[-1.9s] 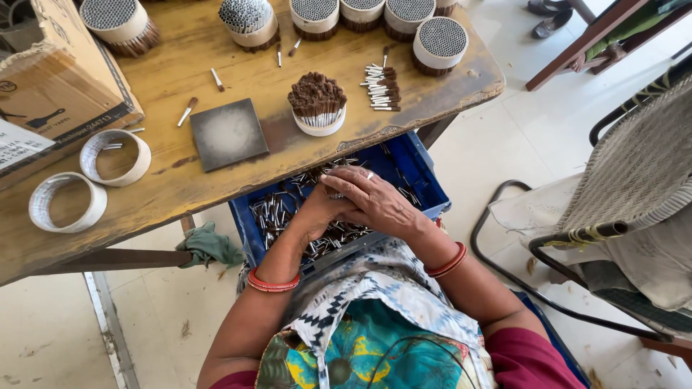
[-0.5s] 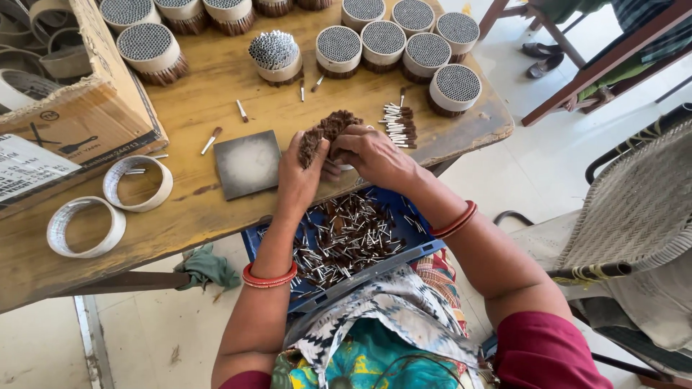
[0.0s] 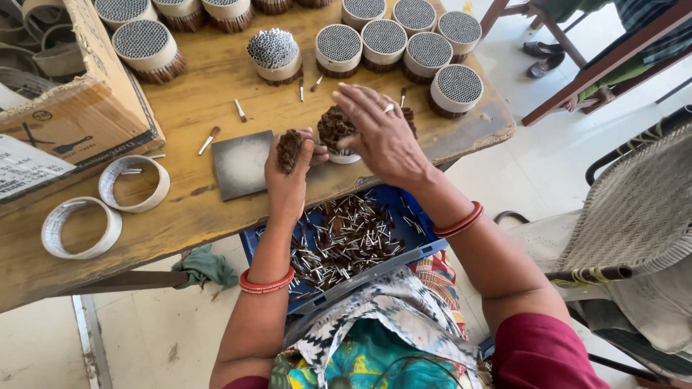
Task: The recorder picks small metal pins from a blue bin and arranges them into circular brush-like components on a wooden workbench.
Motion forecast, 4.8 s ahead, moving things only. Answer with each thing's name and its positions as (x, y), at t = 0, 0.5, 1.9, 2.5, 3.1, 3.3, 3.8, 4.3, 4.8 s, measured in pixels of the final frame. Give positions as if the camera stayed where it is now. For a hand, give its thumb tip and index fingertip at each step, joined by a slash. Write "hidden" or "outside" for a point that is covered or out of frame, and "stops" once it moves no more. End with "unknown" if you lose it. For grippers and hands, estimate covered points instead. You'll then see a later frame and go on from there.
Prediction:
thick bunch of brown brush heads: (289, 150) (318, 162) (303, 149) (310, 156) (313, 167) (319, 173) (356, 153) hidden hidden
left hand: (308, 142)/(306, 134) (339, 172)/(308, 115) (317, 139)/(323, 137) (330, 151)/(332, 146) (334, 161)/(320, 133) (345, 167)/(318, 125) (366, 169)/(320, 101) (367, 169)/(325, 100) (366, 169)/(320, 103)
right hand: (334, 150)/(332, 108) (324, 184)/(313, 150) (346, 139)/(344, 102) (328, 151)/(320, 138) (313, 182)/(299, 155) (325, 179)/(309, 164) (366, 143)/(351, 139) (361, 154)/(354, 150) (362, 140)/(356, 123)

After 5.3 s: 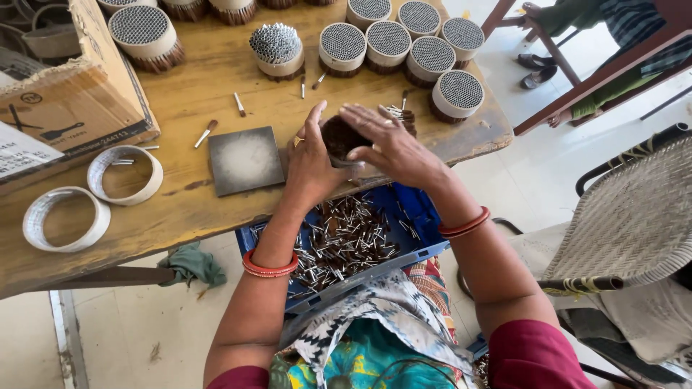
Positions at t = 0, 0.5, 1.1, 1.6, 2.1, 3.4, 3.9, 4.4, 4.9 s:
bunch of brush heads with metal pins: (405, 122) (401, 135) (357, 148) (354, 149) (388, 149) hidden hidden hidden hidden
left hand: (361, 169)/(319, 101) (359, 150)/(313, 100) (365, 167)/(355, 129) (343, 148)/(339, 139) (336, 152)/(317, 114) (369, 183)/(332, 98) (367, 162)/(315, 90) (363, 161)/(304, 91) (364, 167)/(308, 93)
right hand: (349, 161)/(346, 104) (406, 145)/(404, 128) (366, 150)/(363, 142) (344, 161)/(342, 139) (391, 146)/(380, 139) (370, 162)/(357, 156) (338, 193)/(340, 117) (334, 176)/(342, 97) (378, 128)/(392, 89)

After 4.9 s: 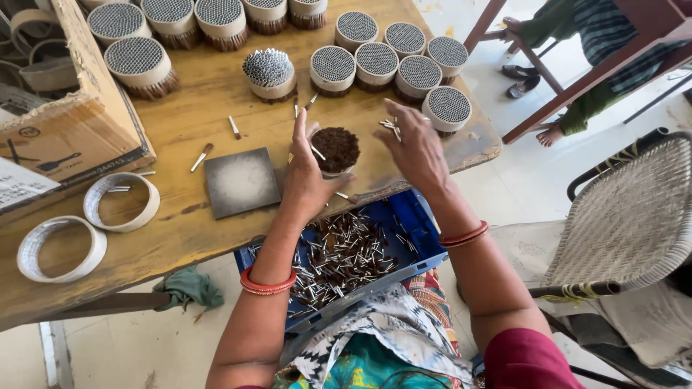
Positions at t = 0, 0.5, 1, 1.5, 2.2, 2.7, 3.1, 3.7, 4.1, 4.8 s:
small cluster of brush heads with metal pins: (391, 129) (392, 131) (376, 148) (349, 166) hidden hidden hidden hidden hidden hidden
left hand: (356, 178)/(298, 110) (356, 166)/(299, 112) (340, 152)/(291, 111) (343, 169)/(336, 160) (351, 180)/(308, 110) (359, 180)/(326, 122) (365, 188)/(328, 113) (359, 181)/(304, 111) (355, 180)/(301, 110) (353, 170)/(287, 110)
right hand: (368, 140)/(379, 102) (404, 135)/(403, 108) (389, 149)/(388, 142) (353, 165)/(351, 157) (370, 172)/(358, 168) (364, 172)/(349, 166) (364, 171)/(351, 169) (331, 189)/(333, 115) (338, 177)/(342, 108) (330, 178)/(333, 109)

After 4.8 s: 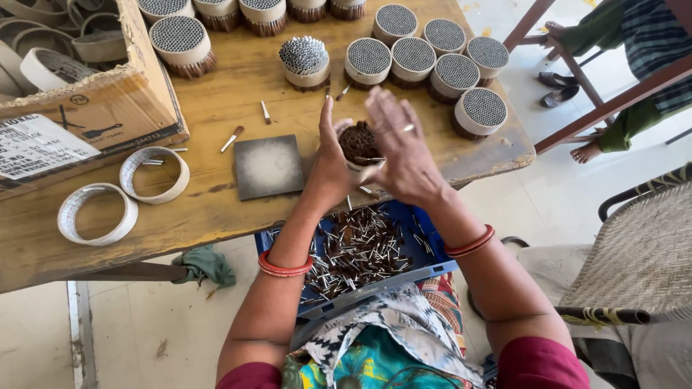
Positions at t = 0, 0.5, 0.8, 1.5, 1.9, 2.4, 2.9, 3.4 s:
left hand: (381, 168)/(323, 100) (379, 174)/(325, 100) (384, 178)/(325, 101) (384, 184)/(329, 101) (387, 177)/(327, 101) (383, 173)/(332, 98) (379, 174)/(329, 102) (352, 134)/(311, 104)
right hand: (360, 172)/(369, 104) (369, 166)/(370, 146) (381, 166)/(381, 156) (373, 127)/(369, 124) (377, 128)/(369, 119) (356, 176)/(360, 110) (351, 185)/(353, 112) (390, 154)/(400, 133)

